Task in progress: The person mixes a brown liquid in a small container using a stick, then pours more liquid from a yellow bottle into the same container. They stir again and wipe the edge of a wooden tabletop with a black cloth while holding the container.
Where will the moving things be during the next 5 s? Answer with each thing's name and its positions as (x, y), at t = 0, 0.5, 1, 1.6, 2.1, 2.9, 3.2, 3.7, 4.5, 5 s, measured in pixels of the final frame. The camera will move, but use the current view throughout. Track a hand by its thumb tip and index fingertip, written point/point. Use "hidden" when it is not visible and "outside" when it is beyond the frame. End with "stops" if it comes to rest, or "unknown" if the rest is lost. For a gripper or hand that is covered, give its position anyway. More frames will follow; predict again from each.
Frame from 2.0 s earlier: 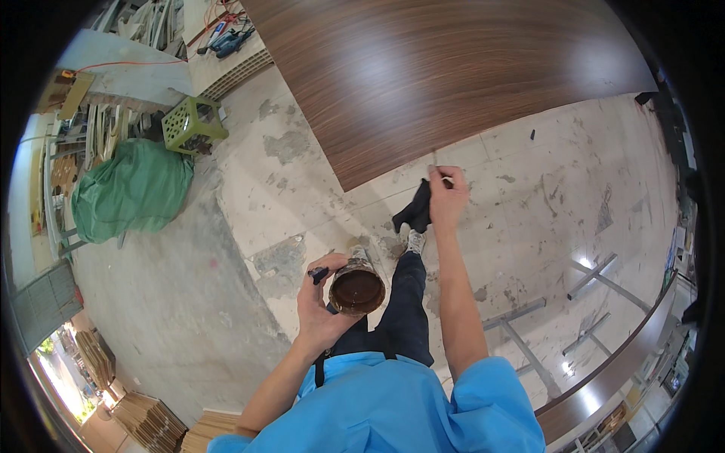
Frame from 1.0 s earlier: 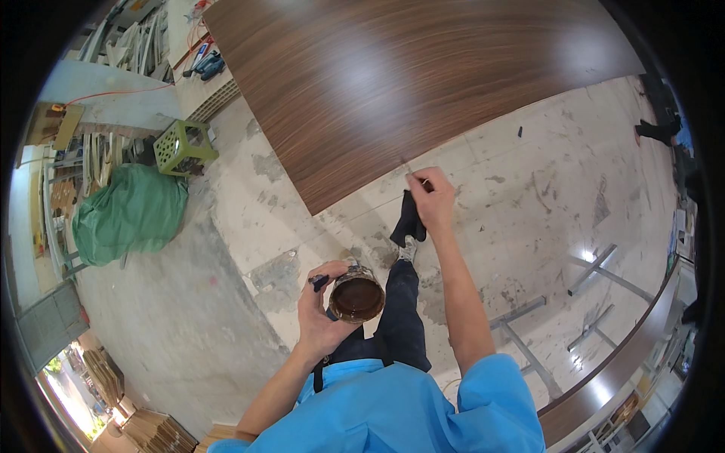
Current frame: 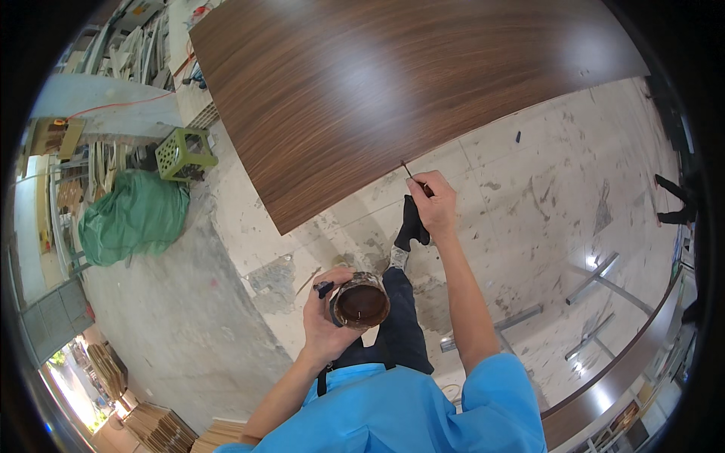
small round container of brown liquid: (360, 302) (374, 300) (376, 306) (271, 343) (200, 322) (182, 192) (181, 166) (184, 178) (308, 437) outside
black cloth: (411, 224) (433, 210) (467, 153) (246, 255) (241, 324) (286, 309) (257, 301) (218, 233) (246, 408) hidden
small thin brush: (408, 171) (443, 158) (508, 119) (383, 215) (298, 283) (346, 310) (323, 315) (312, 365) (300, 422) (301, 447)
left hand: (376, 323)/(345, 277) (391, 319)/(357, 274) (389, 324)/(357, 283) (288, 358)/(255, 322) (216, 340)/(193, 305) (181, 220)/(185, 168) (177, 191)/(187, 143) (181, 198)/(192, 156) (290, 430)/(320, 439) outside
right hand: (420, 177)/(423, 175) (432, 174)/(434, 172) (493, 111)/(498, 111) (251, 238)/(249, 234) (297, 290)/(301, 286) (338, 309)/(337, 307) (314, 313)/(314, 311) (346, 259)/(353, 257) (295, 420)/(296, 414) (297, 446)/(297, 442)

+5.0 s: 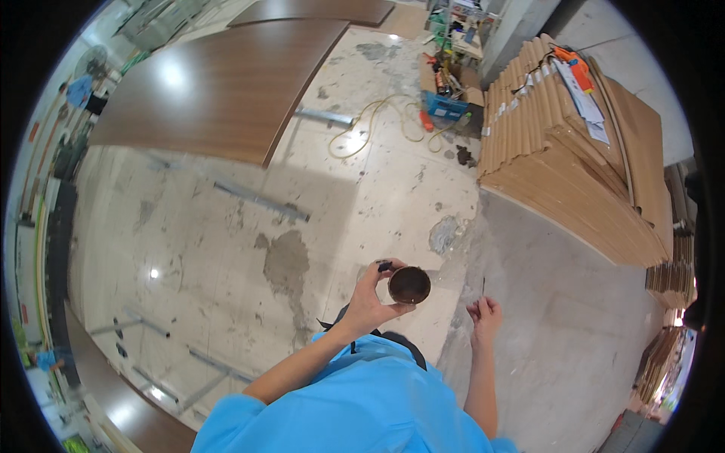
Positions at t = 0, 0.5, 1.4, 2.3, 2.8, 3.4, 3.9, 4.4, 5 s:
small round container of brown liquid: (409, 285) (456, 90) outside outside outside outside outside outside outside
small thin brush: (484, 288) hidden hidden hidden hidden outside outside hidden hidden
left hand: (412, 306)/(402, 266) (456, 123)/(445, 95) outside outside outside outside outside outside outside
right hand: (483, 299)/(481, 297) (484, 280)/(479, 281) (459, 95)/(458, 98) outside outside outside outside outside outside

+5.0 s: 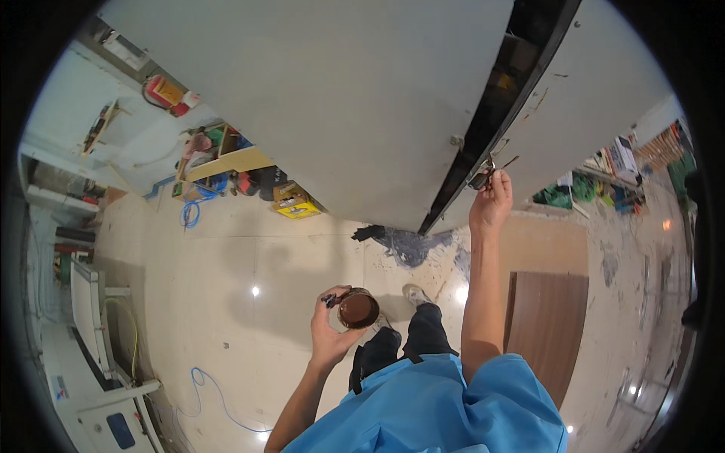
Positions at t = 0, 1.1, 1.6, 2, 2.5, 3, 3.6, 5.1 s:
small round container of brown liquid: (357, 309) (432, 265) (435, 263) stops
small thin brush: hidden hidden (486, 324) (469, 286) hidden hidden hidden hidden
yellow plastic bottle: hidden hidden hidden hidden (394, 199) (387, 197) (400, 233) (421, 257)
yellow bottle cap: hidden hidden hidden hidden (388, 187) hidden hidden (432, 292)
grey metal cabinet door: (566, 113) (506, 270) stops
grey metal cabinet door: (340, 96) (340, 96) (340, 96) (340, 96) (312, 242) (283, 266) (317, 250) (317, 250)
left hand: (371, 324)/(346, 293) (431, 277)/(426, 261) (430, 273)/(430, 258) (415, 227)/(422, 221) (389, 273)/(392, 265) (362, 300)/(362, 294) (400, 237)/(380, 227) (411, 264)/(414, 252)
right hand: (499, 174)/(496, 172) (538, 317)/(536, 312) (481, 329)/(481, 331) (468, 291)/(470, 290) (443, 253)/(444, 249) (379, 181)/(383, 171) (396, 220)/(403, 214) (426, 297)/(429, 292)

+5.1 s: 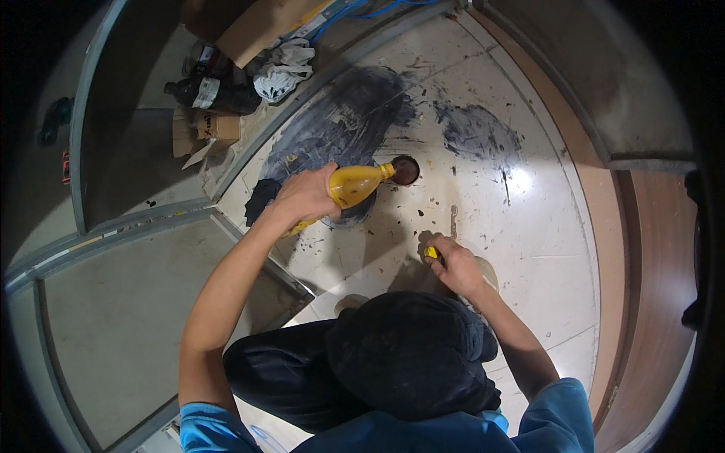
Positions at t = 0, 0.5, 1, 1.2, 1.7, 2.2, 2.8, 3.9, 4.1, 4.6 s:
yellow plastic bottle: (349, 187) (347, 185) (347, 184) (348, 186) (348, 189) (347, 189) (349, 191) (357, 201) (355, 191) (314, 159)
yellow bottle cap: (432, 251) (429, 254) (430, 256) (430, 254) (430, 253) (426, 252) (429, 207) (345, 202) (332, 175) (308, 127)
left hand: (335, 218)/(331, 186) (328, 215)/(328, 182) (327, 214)/(326, 181) (328, 216)/(328, 184) (333, 220)/(329, 186) (335, 221)/(330, 188) (348, 223)/(347, 177) (361, 227)/(364, 176) (364, 219)/(360, 172) (336, 176)/(314, 146)
right hand: (431, 261)/(431, 247) (429, 265)/(427, 249) (430, 266)/(427, 249) (430, 263)/(428, 247) (430, 262)/(428, 246) (428, 261)/(426, 246) (431, 217)/(436, 198) (386, 192)/(389, 172) (375, 165)/(407, 155) (316, 140)/(343, 130)

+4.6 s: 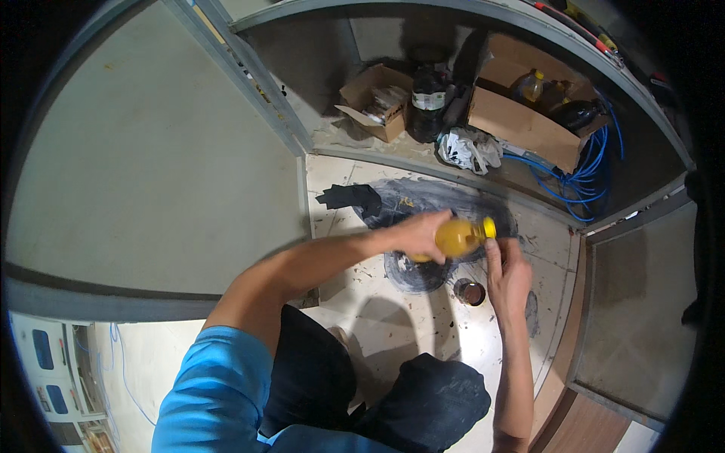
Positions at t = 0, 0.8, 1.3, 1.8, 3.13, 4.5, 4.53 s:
yellow plastic bottle: (455, 238) (408, 123) (408, 123) (408, 123) (408, 123) hidden hidden
yellow bottle cap: (488, 228) (401, 90) (401, 90) (401, 90) hidden hidden hidden
grey metal cabinet door: (634, 311) (634, 311) (662, 319) (673, 313) hidden hidden hidden
left hand: (442, 256)/(448, 223) (400, 149)/(372, 144) (445, 304)/(456, 268) (462, 305)/(456, 277) unknown
right hand: (489, 242)/(497, 250) (609, 444)/(611, 442) (634, 417)/(631, 412) (599, 415)/(604, 408) unknown

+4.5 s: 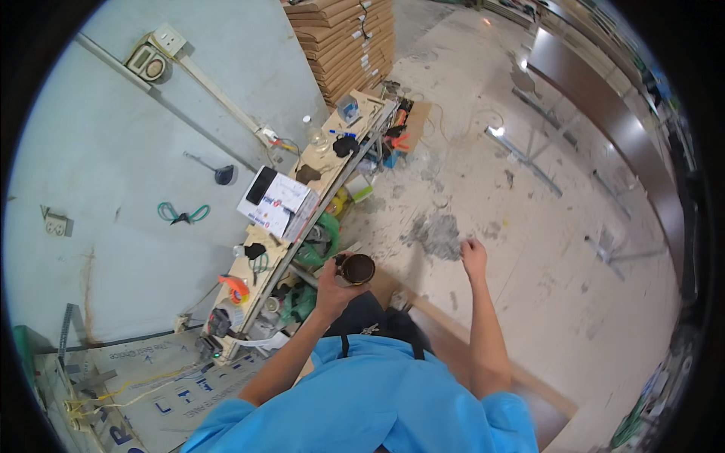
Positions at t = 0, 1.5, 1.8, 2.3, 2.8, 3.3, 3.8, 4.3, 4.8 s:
small round container of brown liquid: (357, 270) (426, 52) (423, 32) (425, 22) (423, 15) (418, 13) stops
long yellow stick: hidden hidden (446, 23) outside outside stops
left hand: (368, 286)/(352, 256) (444, 81)/(423, 76) (437, 64)/(415, 58) (433, 51)/(411, 46) (430, 43)/(408, 40) (425, 42)/(403, 36) stops
right hand: (464, 245)/(463, 249) (434, 91)/(436, 95) (432, 33)/(431, 38) (421, 11)/(424, 16) (418, 12)/(422, 17) (411, 7)/(415, 13) stops

